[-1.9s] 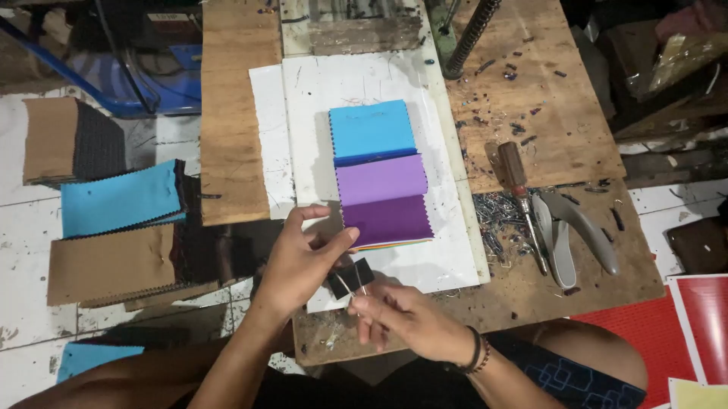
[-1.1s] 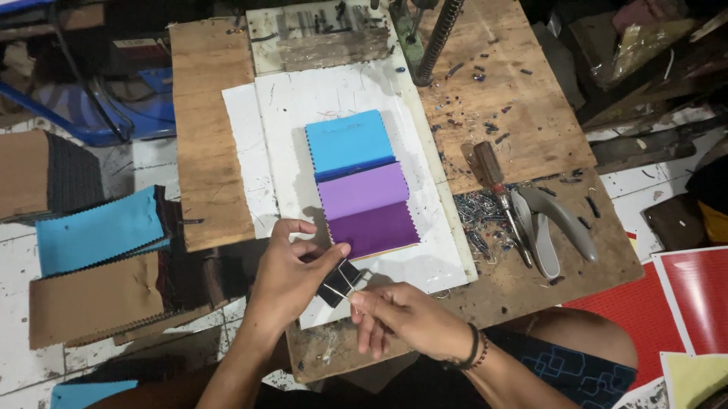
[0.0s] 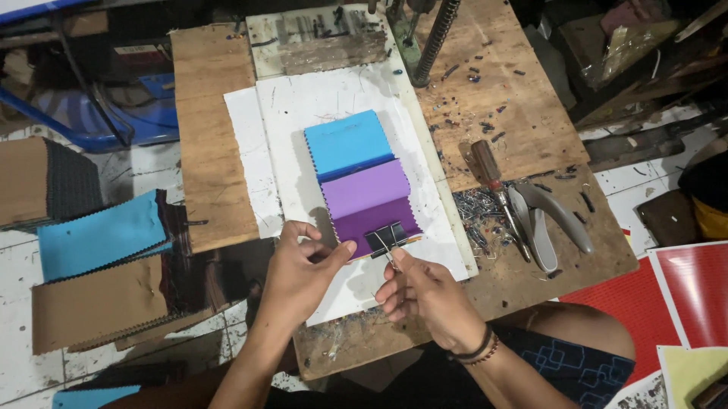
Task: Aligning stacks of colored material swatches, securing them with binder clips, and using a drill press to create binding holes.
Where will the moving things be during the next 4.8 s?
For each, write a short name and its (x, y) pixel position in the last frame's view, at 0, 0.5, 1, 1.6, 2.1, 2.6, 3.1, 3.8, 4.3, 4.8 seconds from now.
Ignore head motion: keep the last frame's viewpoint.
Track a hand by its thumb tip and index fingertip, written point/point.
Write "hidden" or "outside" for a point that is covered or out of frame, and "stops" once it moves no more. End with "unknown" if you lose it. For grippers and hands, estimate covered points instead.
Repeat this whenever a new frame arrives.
blue-topped stack of colored swatches: (362, 184) (362, 184) (367, 179) (361, 187) (361, 196) (377, 205) (382, 215) (356, 212) (347, 198) (353, 192)
black binder clip: (386, 239) (385, 243) (392, 257) (394, 261) (400, 268) (430, 255) (424, 248) (396, 232) hidden hidden
gray plier stapler: (544, 219) (544, 219) (544, 219) (544, 219) (525, 198) (503, 174) (334, 165) (332, 163) stops
left hand: (351, 245)/(321, 242) (348, 219)/(301, 181) (373, 224)/(365, 199) (356, 234)/(317, 198) (356, 249)/(316, 215) (300, 180)/(290, 156) (309, 164)/(312, 166) (302, 168)/(310, 163) (306, 165)/(312, 161) (310, 167)/(315, 166)
right hand: (399, 253)/(383, 279) (416, 241)/(379, 275) (451, 211)/(435, 218) (407, 214)/(409, 182) (500, 186)/(513, 173) (522, 175)/(518, 134) (327, 162)/(332, 150) (334, 169)/(347, 159) (335, 184)/(331, 153) (335, 181)/(329, 153)

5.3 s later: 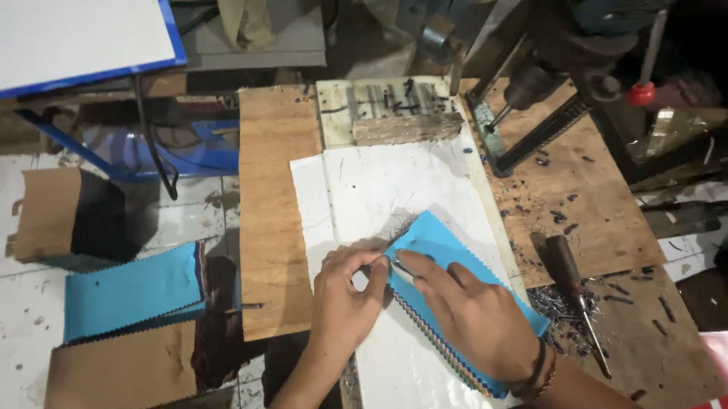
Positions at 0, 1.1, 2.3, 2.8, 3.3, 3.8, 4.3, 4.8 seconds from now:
blue-topped stack of colored swatches: (449, 273) (427, 312) (433, 315) (441, 306) (467, 308) (478, 311) (435, 298) (438, 300)
black binder clip: hidden hidden hidden hidden (540, 376) (549, 376) (412, 393) (414, 396)
gray plier stapler: (405, 268) (413, 286) (401, 268) (417, 261) (613, 275) (633, 295) (650, 312) (650, 312)
left hand: (384, 262)/(390, 263) (383, 263)/(384, 263) (382, 261)/(385, 262) (384, 264)/(385, 262) (389, 287)/(352, 251) (483, 358)/(393, 304) (440, 288)/(385, 240) outside/(384, 359)
right hand: (421, 291)/(403, 251) (414, 300)/(419, 264) (414, 271)/(414, 260) (431, 261)/(419, 250) (641, 242)/(614, 238) (611, 281)/(596, 270) (484, 329)/(474, 349) (516, 233)/(504, 211)

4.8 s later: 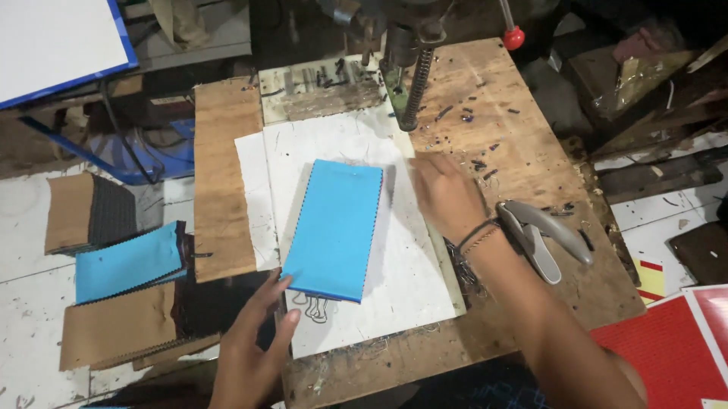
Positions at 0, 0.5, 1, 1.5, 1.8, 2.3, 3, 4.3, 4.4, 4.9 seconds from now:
blue-topped stack of colored swatches: (334, 229) (340, 232) (337, 237) (336, 243) (336, 245) (339, 244) (342, 245) (343, 237) (350, 224) (372, 149)
black binder clip: (313, 304) (310, 303) (274, 285) (265, 286) (262, 287) (268, 289) (266, 286) (267, 270) (275, 251) (307, 168)
left hand: (295, 314)/(290, 278) (298, 293)/(296, 267) (251, 258)/(275, 269) (277, 251)/(277, 262) (276, 250)/(288, 251) (276, 254)/(285, 258) (278, 255)/(282, 257) (284, 236)/(277, 242) (294, 218)/(283, 226) (326, 135)/(315, 156)
right hand: (421, 177)/(411, 160) (383, 181)/(389, 191) (378, 191)/(407, 214) (379, 197)/(417, 209) (375, 194)/(382, 197) (384, 197)/(399, 196) (391, 213)/(430, 220) (392, 201)/(399, 189) (395, 189)/(408, 174) (420, 130)/(433, 118)

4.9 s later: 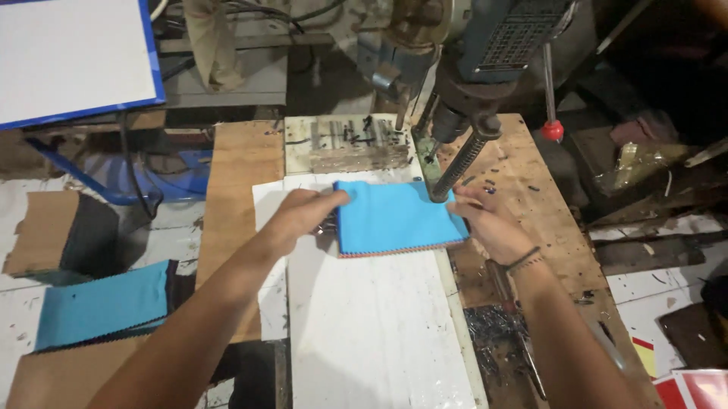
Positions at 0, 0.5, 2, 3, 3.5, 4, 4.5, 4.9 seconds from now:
blue-topped stack of colored swatches: (398, 216) (383, 190) (380, 190) (387, 189) stops
black binder clip: (328, 227) hidden (309, 198) hidden hidden (309, 197) stops
drill press feed handle with red knobs: (549, 89) (549, 89) (549, 89) (549, 89) (549, 89) (545, 23) (549, 36) (551, 27)
left hand: (356, 199)/(337, 214) (349, 174)/(330, 183) (327, 236)/(320, 190) (379, 238)/(371, 172) (377, 236)/(362, 173) (402, 235)/(395, 171) (426, 234)/(406, 165) (426, 227)/(411, 161)
right hand: (450, 203)/(460, 189) (440, 181)/(442, 179) (439, 185)/(440, 190) (444, 178)/(438, 171) (460, 181)/(457, 173) outside outside outside

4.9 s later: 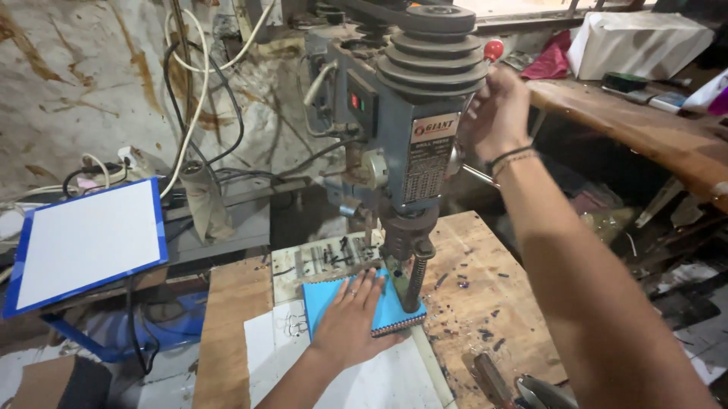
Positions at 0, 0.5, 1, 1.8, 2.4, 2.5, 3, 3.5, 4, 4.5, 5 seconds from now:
drill press feed handle with red knobs: (464, 159) (464, 144) (462, 154) (461, 155) (466, 157) (467, 156) (463, 156) (462, 157) (465, 158) (465, 157) (469, 162)
left hand: (406, 337)/(382, 276) (399, 334)/(383, 283) (400, 335)/(386, 283) (361, 348)/(322, 283) (359, 347)/(322, 284) (357, 346)/(322, 283) (357, 347)/(322, 283) (359, 346)/(323, 284) (360, 345)/(324, 283) (360, 345)/(324, 283) (359, 353)/(329, 286)
right hand: (486, 78)/(492, 95) (521, 49)/(513, 76) (494, 128)/(563, 157) (490, 143)/(529, 150) (490, 146)/(521, 164) (490, 146)/(524, 164) (499, 134)/(521, 166) (519, 141)/(524, 166) (528, 141)/(529, 165) (532, 140)/(554, 169) (493, 151)/(544, 179)

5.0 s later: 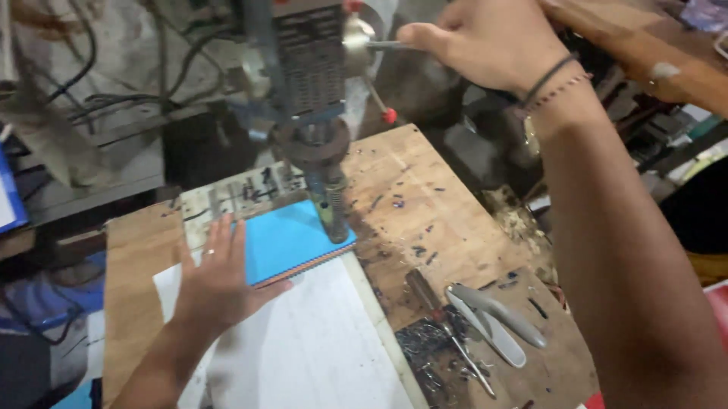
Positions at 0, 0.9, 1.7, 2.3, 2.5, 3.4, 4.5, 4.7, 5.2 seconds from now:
brown-handled screwdriver: (441, 320) hidden (276, 222) (287, 235) (257, 237) (356, 339) stops
drill press feed handle with red knobs: (371, 47) (370, 45) (372, 47) (371, 48) (372, 49) (372, 45) (383, 53) stops
left hand: (288, 287)/(239, 224) (401, 330)/(401, 303) (271, 252)/(253, 243) (285, 262)/(261, 251) (250, 271)/(238, 275) (330, 299)/(304, 260) (295, 281)/(235, 233) stops
right hand: (401, 28)/(464, 63) (415, 39)/(444, 62) (411, 30)/(452, 62) (412, 32)/(458, 67) (413, 34)/(459, 67) (411, 31)/(459, 64) (413, 67)/(456, 93) (411, 70)/(441, 100) (411, 73)/(443, 103)

